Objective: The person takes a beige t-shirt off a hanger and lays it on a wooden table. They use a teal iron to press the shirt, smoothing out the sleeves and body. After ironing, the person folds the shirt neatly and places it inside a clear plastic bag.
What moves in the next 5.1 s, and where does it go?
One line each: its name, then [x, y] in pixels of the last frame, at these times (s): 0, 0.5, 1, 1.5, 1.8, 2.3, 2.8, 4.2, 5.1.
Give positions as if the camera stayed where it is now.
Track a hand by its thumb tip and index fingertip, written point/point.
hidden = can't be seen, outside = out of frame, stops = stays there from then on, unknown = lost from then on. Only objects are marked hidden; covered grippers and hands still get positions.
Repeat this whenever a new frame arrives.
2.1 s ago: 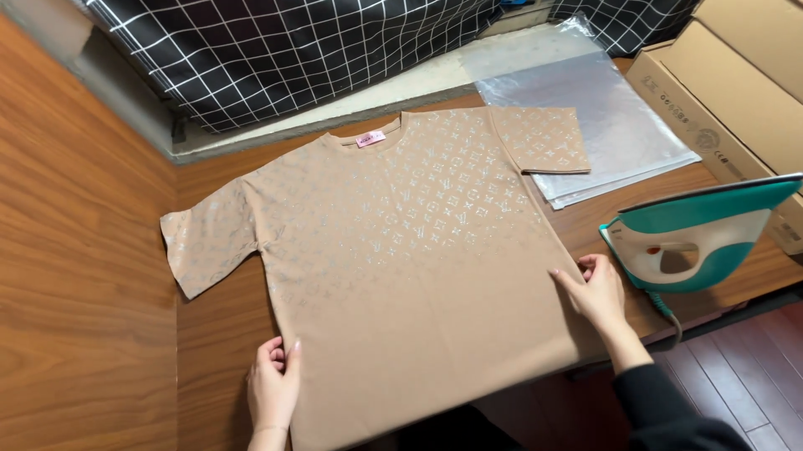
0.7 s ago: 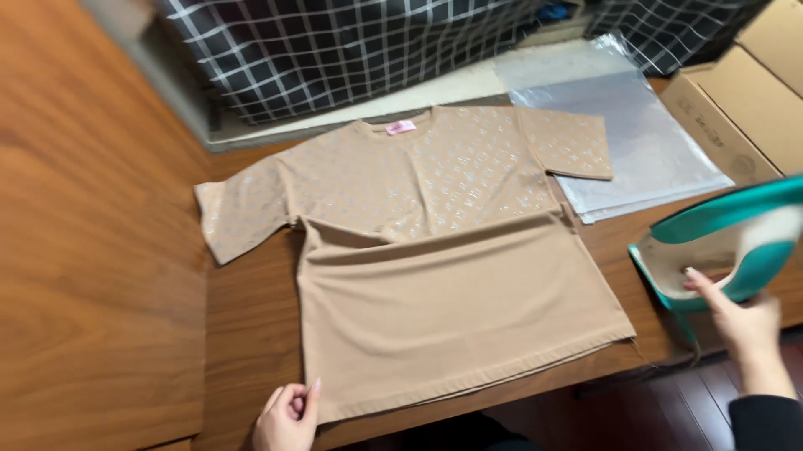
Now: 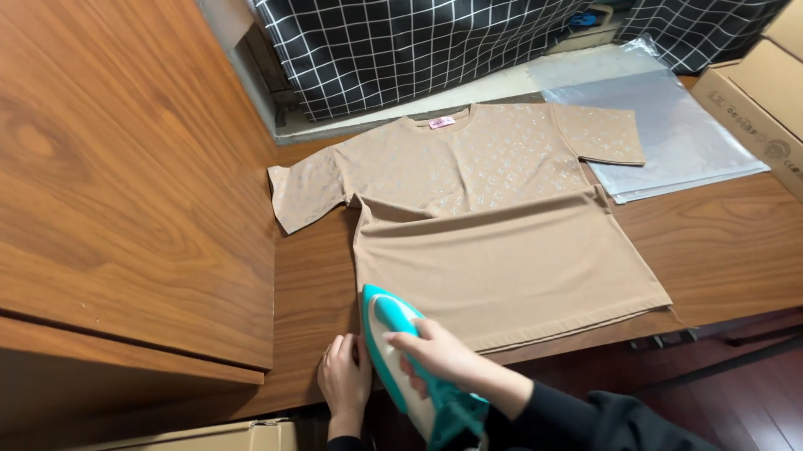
beige patterned t-shirt: [474, 219] [474, 219] [474, 219] [474, 219] [474, 219] [474, 219] [474, 219] [474, 219] [418, 283]
teal and white iron: [414, 363] [466, 339] [676, 309] [676, 293] [673, 302] [442, 365] [378, 367] outside [751, 252]
left hand: [361, 341]/[356, 358] [358, 345]/[354, 362] [350, 344]/[350, 356] [679, 342]/[676, 330] [714, 350]/[706, 347] [452, 408]/[448, 390] [417, 399]/[414, 381] [549, 203]/[533, 180] [480, 310]/[474, 306]
right hand: [390, 336]/[405, 346] [450, 318]/[461, 330] [668, 286]/[677, 307] [663, 286]/[675, 318] [678, 274]/[662, 297] [639, 302]/[635, 292] [617, 307]/[621, 296] outside [525, 274]/[520, 254]

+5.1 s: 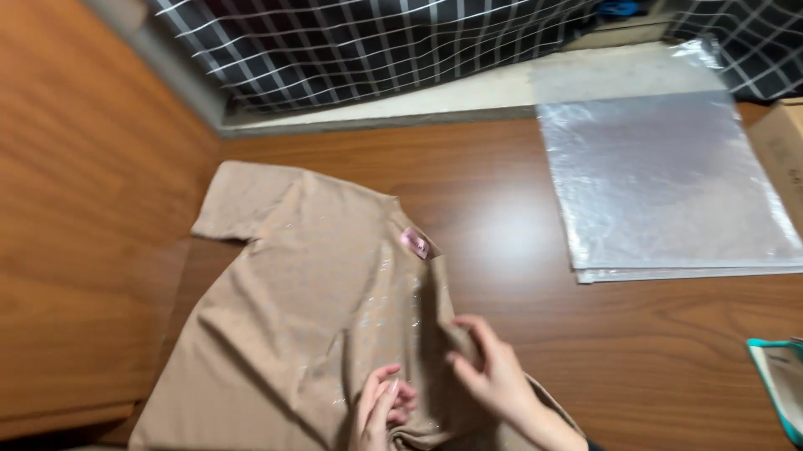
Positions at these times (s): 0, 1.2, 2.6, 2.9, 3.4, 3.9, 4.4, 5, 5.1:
beige patterned t-shirt: [320, 351] outside [371, 344] [410, 244] [418, 210] [423, 237] [411, 273] stops
left hand: [394, 384]/[398, 369] outside [95, 195]/[107, 186] [254, 148]/[252, 152] [290, 154]/[278, 175] [212, 217]/[201, 227] [373, 280]/[355, 248] [283, 373]/[266, 344] [281, 375]/[265, 345]
right hand: [452, 358]/[454, 328] outside/[450, 446] unknown

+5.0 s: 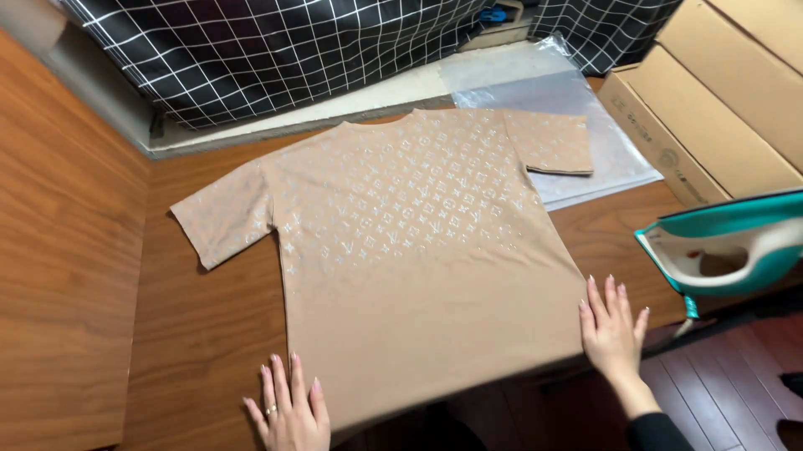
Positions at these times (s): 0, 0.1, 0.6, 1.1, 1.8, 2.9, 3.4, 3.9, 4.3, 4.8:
teal and white iron: [728, 248] [728, 248] [728, 248] [719, 249] [321, 256] [263, 221] [226, 244] [235, 229] [289, 217] [353, 191]
left hand: [316, 382]/[292, 356] [316, 384]/[292, 357] [314, 376]/[283, 350] [278, 315]/[256, 299] [203, 252]/[184, 238] [219, 218]/[223, 208] [218, 225]/[232, 224] [233, 213]/[248, 214] [280, 220]/[273, 199] [283, 228]/[271, 207]
right hand: [583, 308]/[590, 280] [582, 307]/[590, 280] [704, 307]/[755, 301] [718, 275]/[721, 273] [301, 239]/[321, 251] [295, 206]/[314, 199] [326, 264]/[339, 233] [223, 217]/[238, 194] [275, 202]/[280, 175] [350, 175]/[353, 153]

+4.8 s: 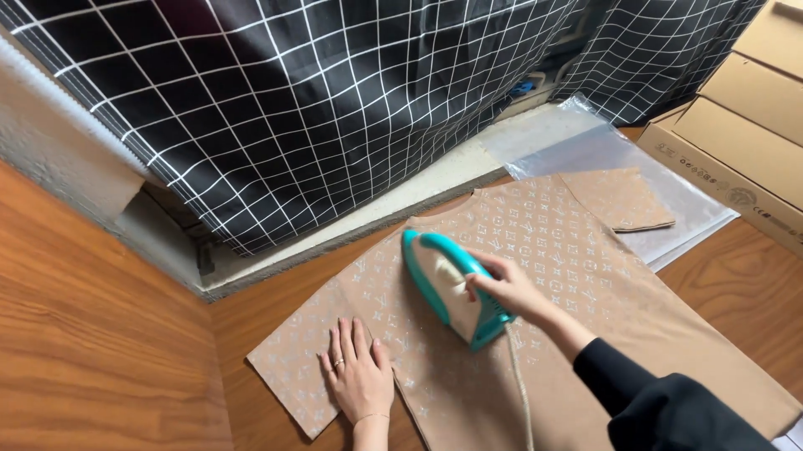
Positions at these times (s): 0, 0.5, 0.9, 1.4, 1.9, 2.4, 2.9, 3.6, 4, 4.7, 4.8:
teal and white iron: [454, 288] [581, 235] [584, 233] [580, 236] [504, 267] [409, 327] [412, 320] [465, 411] [456, 415] [688, 315] [697, 316]
left hand: [376, 344]/[357, 321] [378, 342]/[358, 319] [378, 331]/[357, 312] [606, 199]/[603, 211] [511, 231]/[510, 246] [399, 290]/[403, 300] [393, 373]/[379, 348] [408, 368]/[380, 349] [395, 375]/[367, 353] [394, 378]/[363, 358] [392, 376]/[355, 359]
right hand: [467, 278]/[452, 249] [601, 223]/[588, 204] [613, 219]/[604, 205] [621, 273]/[605, 252] [616, 269]/[604, 256] [619, 262]/[609, 253] [416, 302]/[407, 285] [476, 440]/[466, 418] [460, 449]/[459, 405] [702, 295]/[692, 295] [712, 295]/[692, 285]

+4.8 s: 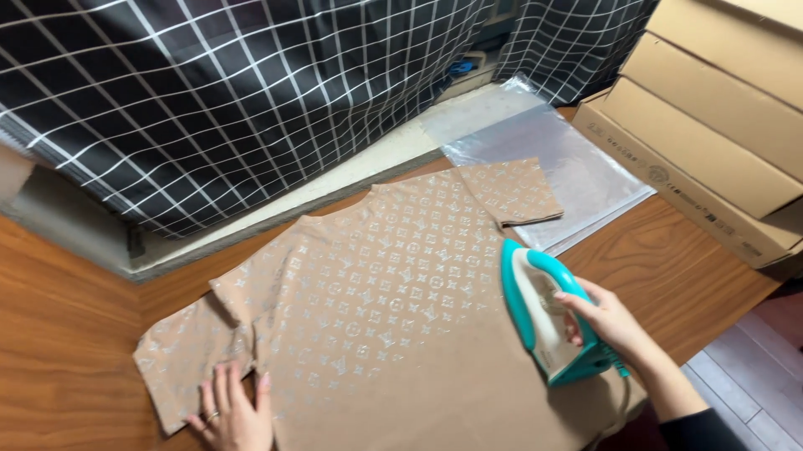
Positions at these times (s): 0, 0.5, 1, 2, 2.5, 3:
teal and white iron: [555, 313] [545, 314] [524, 324] outside outside outside
left hand: [267, 379]/[235, 362] [539, 326]/[523, 303] [562, 336]/[551, 334] outside/[346, 440] outside outside
right hand: [556, 295]/[548, 285] [572, 298]/[555, 293] [588, 337]/[577, 337] [341, 436]/[332, 398] outside/[341, 438] outside

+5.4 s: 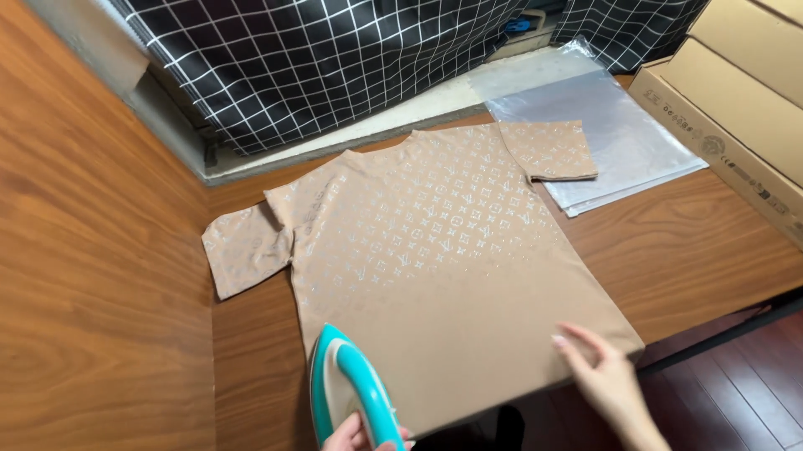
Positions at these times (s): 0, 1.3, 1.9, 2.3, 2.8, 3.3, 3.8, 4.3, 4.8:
teal and white iron: hidden [600, 122] [591, 130] [591, 122] [575, 125] [694, 174] [736, 243] [742, 264] [742, 264]
right hand: [560, 344]/[559, 330] [583, 116]/[591, 135] [578, 124]/[570, 135] [586, 125]/[576, 129] [601, 137]/[589, 139] [703, 253]/[690, 236] [717, 304]/[727, 295] [650, 327]/[649, 321] [581, 270]/[598, 281]

